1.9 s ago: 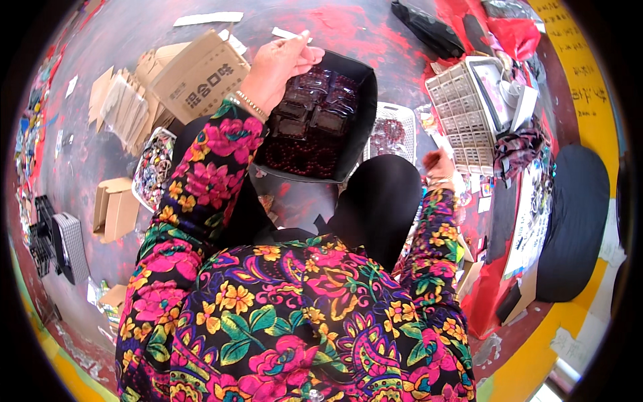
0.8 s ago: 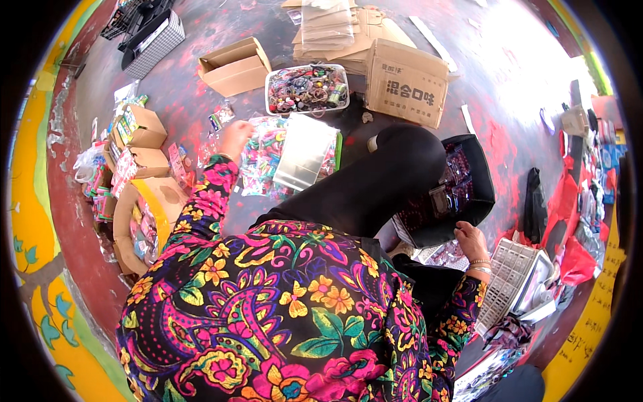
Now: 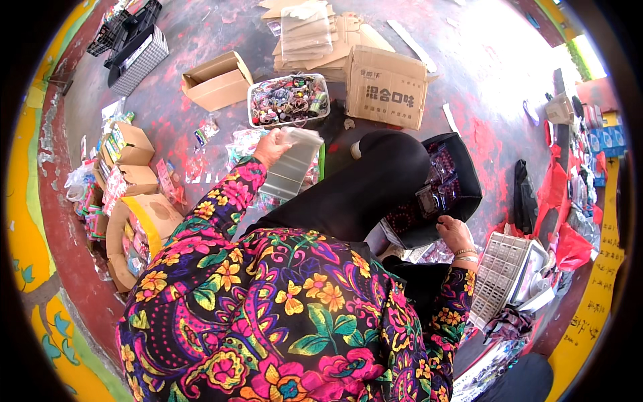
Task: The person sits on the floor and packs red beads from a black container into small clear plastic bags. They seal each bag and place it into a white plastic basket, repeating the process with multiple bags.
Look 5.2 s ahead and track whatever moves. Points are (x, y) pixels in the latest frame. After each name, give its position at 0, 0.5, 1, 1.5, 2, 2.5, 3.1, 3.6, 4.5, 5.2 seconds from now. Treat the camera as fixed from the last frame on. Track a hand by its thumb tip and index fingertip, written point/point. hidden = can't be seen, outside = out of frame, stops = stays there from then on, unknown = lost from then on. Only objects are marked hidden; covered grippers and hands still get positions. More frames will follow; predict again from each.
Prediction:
stack of clear plastic bags: (291, 163) (323, 92) (396, 178) (380, 182) (378, 183) (373, 184) (386, 186) (360, 169) (283, 160) (331, 151)
single clear plastic bag: hidden hidden hidden (384, 178) (392, 180) (439, 177) (449, 180) (446, 182) stops
left hand: (290, 146)/(285, 138) (292, 78)/(301, 70) (376, 139)/(384, 134) (366, 164)/(375, 156) (361, 152)/(371, 155) (354, 154)/(364, 154) (348, 167)/(353, 154) (342, 165)/(346, 151) (274, 162)/(276, 151) (321, 134)/(322, 128)
right hand: (439, 225)/(441, 219) (457, 178)/(458, 161) (412, 178)/(408, 173) (405, 175)/(406, 184) (415, 181)/(408, 182) (469, 187)/(458, 183) (478, 202)/(470, 197) (476, 205)/(469, 200) stops

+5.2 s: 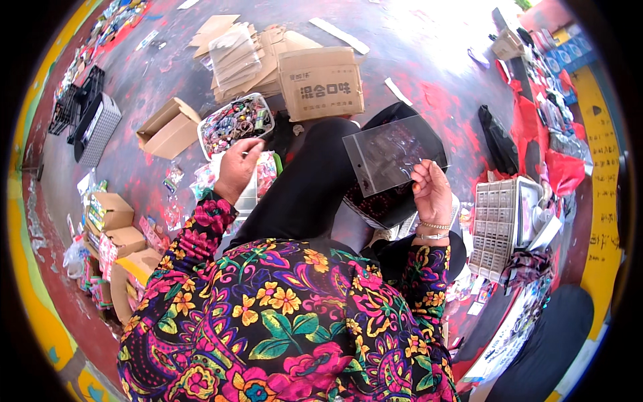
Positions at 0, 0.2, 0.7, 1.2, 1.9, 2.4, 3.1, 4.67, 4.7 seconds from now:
single clear plastic bag: (395, 155) (404, 149) (469, 123) (453, 141) (424, 164) (421, 174) (430, 174) (443, 127) (444, 128)
left hand: (259, 149)/(259, 143) (329, 139)/(337, 137) (470, 149)/(467, 114) (448, 129)/(454, 133) (431, 153)/(432, 155) (426, 160)/(435, 166) (436, 170)/(438, 165) (428, 107)/(435, 101) (428, 108)/(435, 103)
right hand: (435, 165)/(424, 162) (444, 163)/(432, 159) (467, 149)/(478, 138) (474, 157)/(498, 147) (453, 177)/(448, 173) (447, 188)/(442, 186) (439, 177)/(445, 181) (363, 211)/(366, 203) (363, 212)/(365, 205)

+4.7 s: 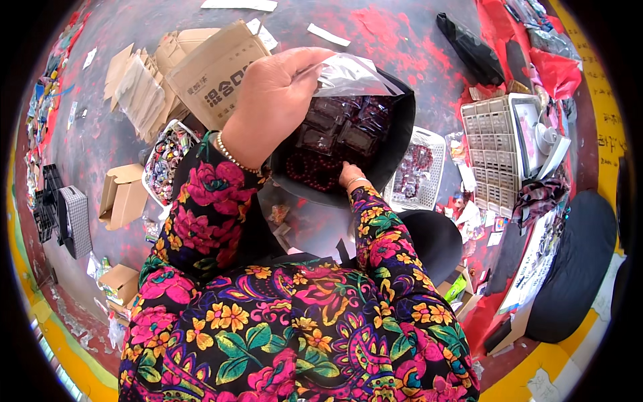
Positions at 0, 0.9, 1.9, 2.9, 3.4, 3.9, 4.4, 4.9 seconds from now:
single clear plastic bag: (352, 79) (370, 93) (349, 68) (376, 108) (369, 107) (360, 130) (380, 105) (382, 106)
red bead bracelet: hidden hidden (348, 134) (383, 112) (368, 114) (361, 146) (369, 129) (372, 130)
left hand: (317, 67)/(328, 53) (342, 81)/(348, 73) (332, 60)/(340, 51) (361, 98)/(365, 95) (361, 91)/(365, 87) (359, 73)/(368, 88) (367, 87)/(377, 96) (363, 71)/(378, 73)
right hand: (343, 175)/(344, 165) (342, 182)/(345, 173) (365, 135)/(359, 130) (404, 120)/(402, 101) (418, 115)/(431, 85) (387, 128)/(379, 111) (430, 95)/(405, 92) (424, 94)/(405, 96)

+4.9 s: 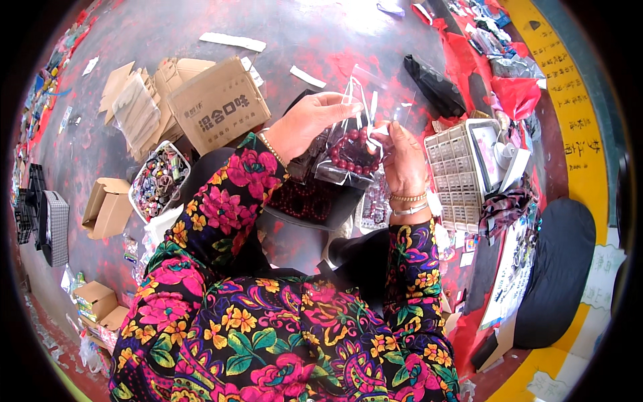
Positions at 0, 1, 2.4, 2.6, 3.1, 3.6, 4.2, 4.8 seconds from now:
single clear plastic bag: (364, 133) (342, 165) (352, 151) (355, 140) (354, 133) (345, 134) (347, 137) (349, 139)
red bead bracelet: (356, 152) (339, 173) hidden hidden (341, 146) (333, 143) (335, 145) (337, 148)
thin clear adhesive backing strip: hidden hidden (371, 150) (394, 126) (458, 177) hidden hidden hidden
left hand: (353, 104)/(362, 107) (362, 131)/(371, 126) (357, 135)/(366, 126) (355, 129)/(365, 123) (346, 112)/(357, 111) (347, 109)/(359, 111) unknown
right hand: (396, 123)/(380, 125) (372, 131)/(370, 119) (379, 130)/(383, 128) (420, 122)/(423, 122) (477, 175)/(477, 175) (480, 221)/(475, 218) (496, 225)/(482, 221) (479, 212)/(486, 214)

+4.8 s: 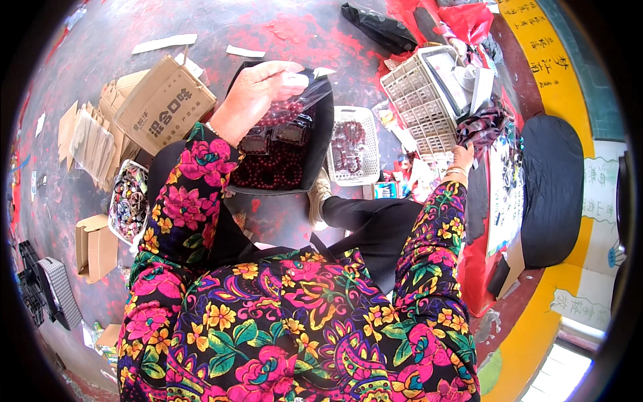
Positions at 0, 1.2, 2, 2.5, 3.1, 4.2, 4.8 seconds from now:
single clear plastic bag: (293, 98) (299, 100) (307, 107) (319, 102) (312, 103) (310, 103) (307, 118)
red bead bracelet: (283, 111) (287, 114) (301, 117) (315, 110) (307, 111) (304, 111) (318, 107)
left hand: (289, 73)/(302, 70) (286, 76)/(301, 71) (288, 71)/(309, 68) (290, 77)/(308, 71) (286, 79)/(298, 78) (297, 89)/(305, 83) (307, 117)/(311, 101)
right hand: (459, 143)/(467, 143) (452, 110)/(455, 105) (346, 90)/(338, 77) (357, 87)/(353, 76) (356, 94)/(350, 98) (341, 104)/(340, 102) (320, 117)/(318, 112)

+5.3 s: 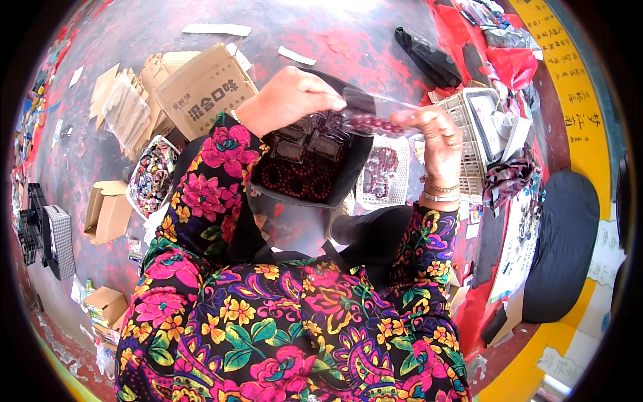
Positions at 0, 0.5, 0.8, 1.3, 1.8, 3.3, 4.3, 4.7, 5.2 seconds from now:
stack of clear plastic bags: (156, 223) (156, 223) (156, 223) (156, 223) (156, 223) (156, 223) (156, 223) (156, 223) (174, 241)
single clear plastic bag: (377, 116) (374, 128) (339, 71) (361, 72) (388, 103) (380, 165) hidden hidden hidden
red bead bracelet: (375, 125) (371, 138) (348, 76) (374, 84) (395, 112) (380, 165) hidden hidden hidden
left hand: (337, 102)/(340, 101) (364, 119)/(376, 124) (331, 76)/(343, 69) (337, 85)/(346, 79) (307, 74)/(317, 79) (316, 86)/(329, 90) (127, 173)/(135, 178) (147, 247)/(151, 245) (183, 218)/(168, 218)
right hand: (426, 115)/(416, 119) (425, 100)/(407, 102) (416, 99)/(388, 91) (397, 95)/(389, 89) (416, 116)/(408, 111) (396, 197)/(392, 201) (332, 162)/(330, 152) (337, 160)/(335, 149) (337, 162)/(336, 151)

